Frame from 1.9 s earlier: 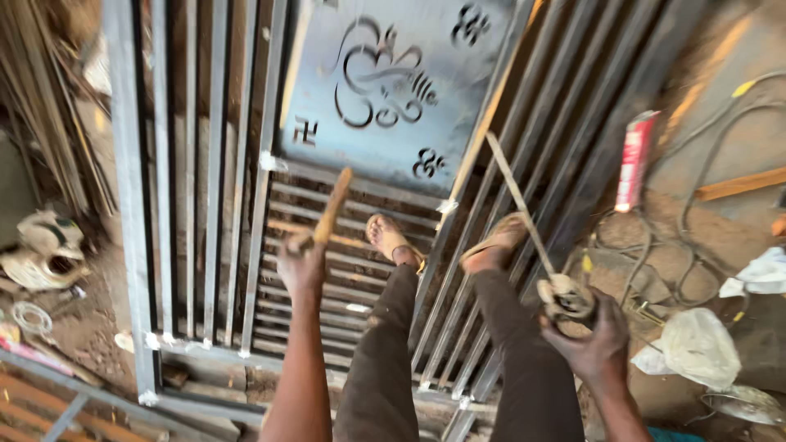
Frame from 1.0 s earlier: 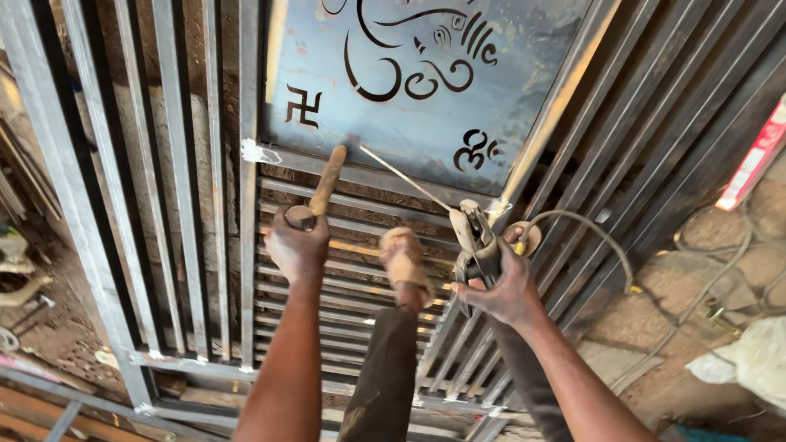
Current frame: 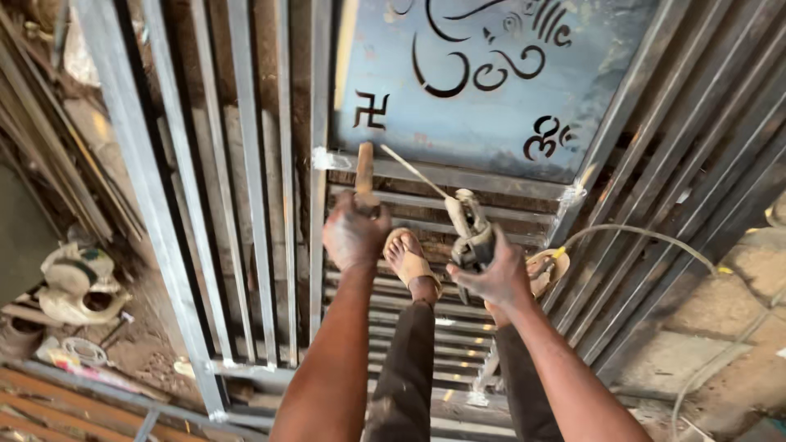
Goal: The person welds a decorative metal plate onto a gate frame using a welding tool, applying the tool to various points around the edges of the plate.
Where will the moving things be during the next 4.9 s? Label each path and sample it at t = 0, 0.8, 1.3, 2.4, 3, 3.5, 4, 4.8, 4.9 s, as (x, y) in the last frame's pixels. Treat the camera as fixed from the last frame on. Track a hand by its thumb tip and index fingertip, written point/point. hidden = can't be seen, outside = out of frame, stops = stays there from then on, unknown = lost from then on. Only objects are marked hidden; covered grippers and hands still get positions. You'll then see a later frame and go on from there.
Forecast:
wooden-handled hammer: (364, 182) (360, 189) (355, 198) (362, 197) stops
welding electrode holder with rod: (472, 235) (463, 234) (480, 237) (435, 250) (432, 247) (425, 250) (427, 242) (457, 245) (478, 253)
left hand: (382, 210)/(361, 209) (366, 206)/(343, 200) (361, 211)/(345, 206) (374, 211)/(354, 204) (372, 212)/(354, 206) (375, 210)/(357, 204) (376, 212)/(356, 208) (367, 209)/(354, 211) (367, 214)/(350, 213)
right hand: (451, 274)/(477, 236) (441, 269)/(460, 239) (455, 264)/(470, 251) (423, 289)/(450, 250) (425, 285)/(449, 251) (419, 289)/(444, 250) (420, 287)/(445, 255) (432, 275)/(463, 253) (452, 289)/(484, 255)

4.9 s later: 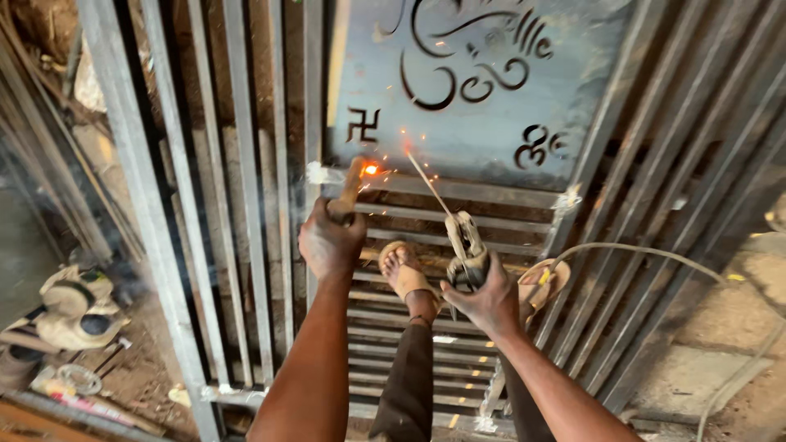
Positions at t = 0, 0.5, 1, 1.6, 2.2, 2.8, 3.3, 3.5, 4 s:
wooden-handled hammer: (348, 195) (410, 203) (411, 202) (410, 204) (410, 206) (412, 200) stops
welding electrode holder with rod: (467, 252) (513, 258) (478, 256) (477, 249) (464, 260) (465, 251) (465, 249) (460, 251) (463, 244)
left hand: (354, 215)/(337, 213) (413, 226)/(396, 225) (420, 217)/(402, 209) (419, 219)/(399, 209) (417, 223)/(400, 214) (424, 217)/(402, 205) (428, 212)/(408, 208) (424, 211)/(407, 205) (423, 212)/(405, 200)
right hand: (441, 288)/(473, 254) (488, 296)/(516, 262) (464, 294)/(491, 261) (464, 285)/(491, 247) (455, 298)/(482, 260) (459, 292)/(482, 247) (456, 289)/(482, 246) (456, 294)/(485, 253) (456, 285)/(485, 244)

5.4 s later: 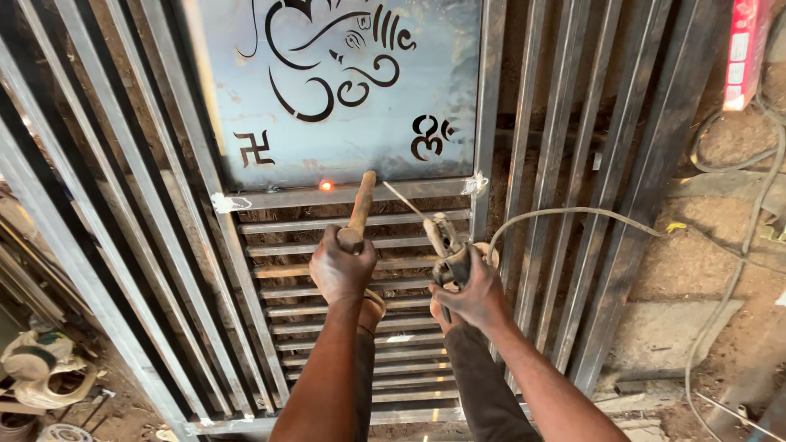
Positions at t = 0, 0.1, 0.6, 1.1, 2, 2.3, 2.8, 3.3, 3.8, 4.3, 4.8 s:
welding electrode holder with rod: (448, 250) (437, 250) (418, 262) (413, 261) (415, 252) (415, 251) (414, 247) (416, 243) (414, 239) (411, 242) (480, 250)
left hand: (366, 239)/(346, 236) (364, 236)/(345, 239) (367, 230)/(347, 227) (367, 229)/(347, 223) (367, 220)/(352, 217) (371, 222)/(346, 211) (363, 220)/(349, 213) (368, 218)/(351, 212) (366, 220)/(351, 218) (363, 225)/(344, 219) (363, 227)/(344, 221)
right hand: (430, 289)/(454, 250) (423, 290)/(449, 251) (413, 300)/(444, 255) (407, 299)/(441, 250) (409, 291)/(436, 254) (408, 292)/(436, 253) (407, 287)/(431, 253) (408, 284)/(434, 247) (405, 282)/(433, 240) (404, 286)/(433, 242) (457, 283)/(491, 257)

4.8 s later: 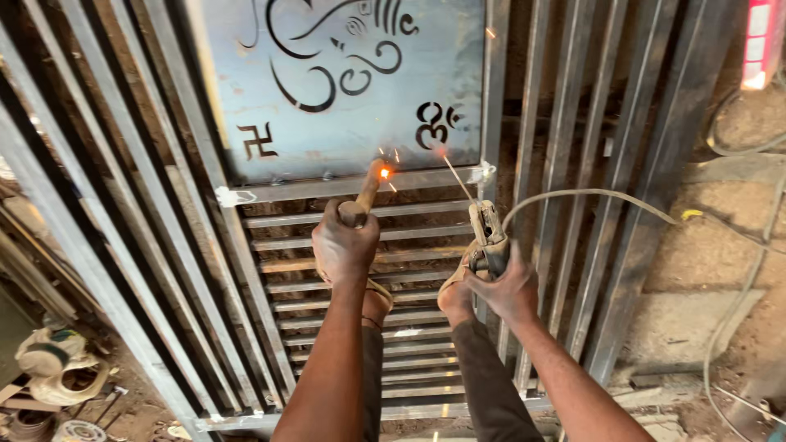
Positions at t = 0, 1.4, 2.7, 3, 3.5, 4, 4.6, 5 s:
wooden-handled hammer: (364, 199) (419, 204) (417, 198) (416, 199) (416, 196) (415, 197) (414, 194) (455, 201)
welding electrode holder with rod: (489, 238) (468, 235) (469, 229) (467, 229) (464, 227) (463, 227) (493, 229) (538, 235)
left hand: (368, 216)/(349, 209) (432, 221)/(413, 218) (429, 215)/(410, 209) (422, 211)/(410, 211) (429, 212)/(410, 210) (428, 213)/(412, 209) (425, 216)/(408, 214) (469, 230)/(448, 223)
right hand: (465, 272)/(500, 246) (454, 271)/(483, 239) (454, 268)/(483, 236) (451, 269)/(480, 239) (450, 267)/(476, 231) (451, 267)/(475, 233) (462, 261)/(492, 241) (514, 267)/(543, 241)

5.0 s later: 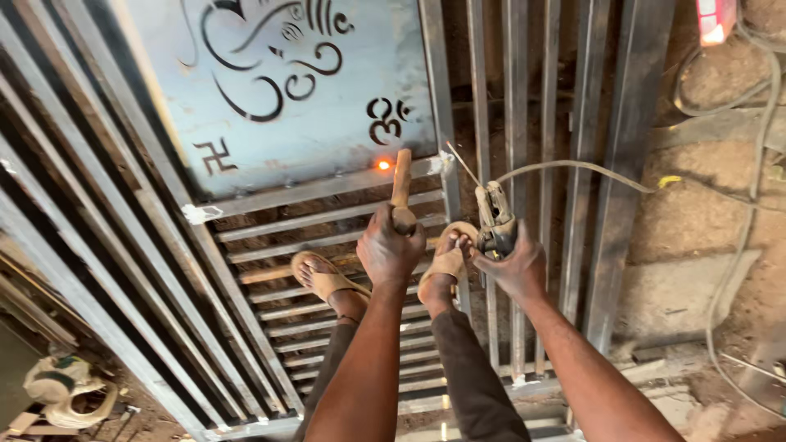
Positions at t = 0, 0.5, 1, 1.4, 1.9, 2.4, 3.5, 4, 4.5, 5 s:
wooden-handled hammer: (400, 195) (430, 182) (429, 193) (434, 192) (434, 197) (435, 190) (434, 188) (436, 189) (411, 123) (424, 90)
welding electrode holder with rod: (495, 220) (481, 224) (476, 217) (471, 221) (469, 219) (468, 214) (464, 209) (470, 215) (464, 244) (434, 222)
left hand: (418, 223)/(396, 218) (446, 214)/(424, 206) (440, 208)/(423, 197) (446, 210)/(430, 199) (442, 211)/(425, 203) (446, 206)/(428, 198) (448, 207)/(428, 197) (447, 207)/(428, 202) (411, 144)/(395, 133) (429, 106)/(409, 94)
right hand: (473, 255)/(503, 226) (471, 264)/(502, 227) (462, 251)/(485, 226) (458, 255)/(488, 227) (459, 253)/(483, 225) (455, 250)/(487, 208) (449, 245)/(476, 217) (451, 248)/(478, 231) (466, 267)/(482, 235) (440, 245)/(448, 216)

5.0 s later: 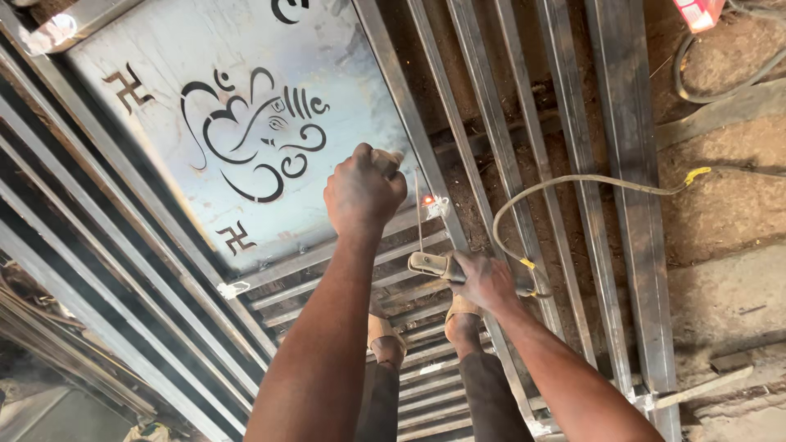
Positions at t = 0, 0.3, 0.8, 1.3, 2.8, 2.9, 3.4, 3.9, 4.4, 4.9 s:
wooden-handled hammer: (386, 162) (382, 169) (394, 164) (395, 164) (392, 164) (391, 163) (388, 162) (384, 166) (383, 168) (336, 96)
welding electrode holder with rod: (438, 265) (434, 262) (428, 254) (434, 248) (439, 246) (439, 244) (441, 245) (460, 261) (445, 221) (423, 203)
left hand: (392, 175)/(373, 168) (389, 178)/(377, 176) (393, 170)/(385, 175) (394, 168)/(385, 176) (392, 165)/(383, 174) (391, 163)/(383, 173) (390, 169)/(380, 173) (391, 180)/(372, 178) (410, 166)/(379, 180) (355, 78)/(337, 103)
right hand: (449, 287)/(452, 257) (446, 281)/(449, 249) (425, 284)/(443, 257) (427, 282)/(452, 244) (432, 275)/(451, 239) (431, 273)/(452, 235) (435, 276)/(454, 220) (455, 292)/(466, 249) (435, 255)/(460, 208) (427, 233)/(440, 191)

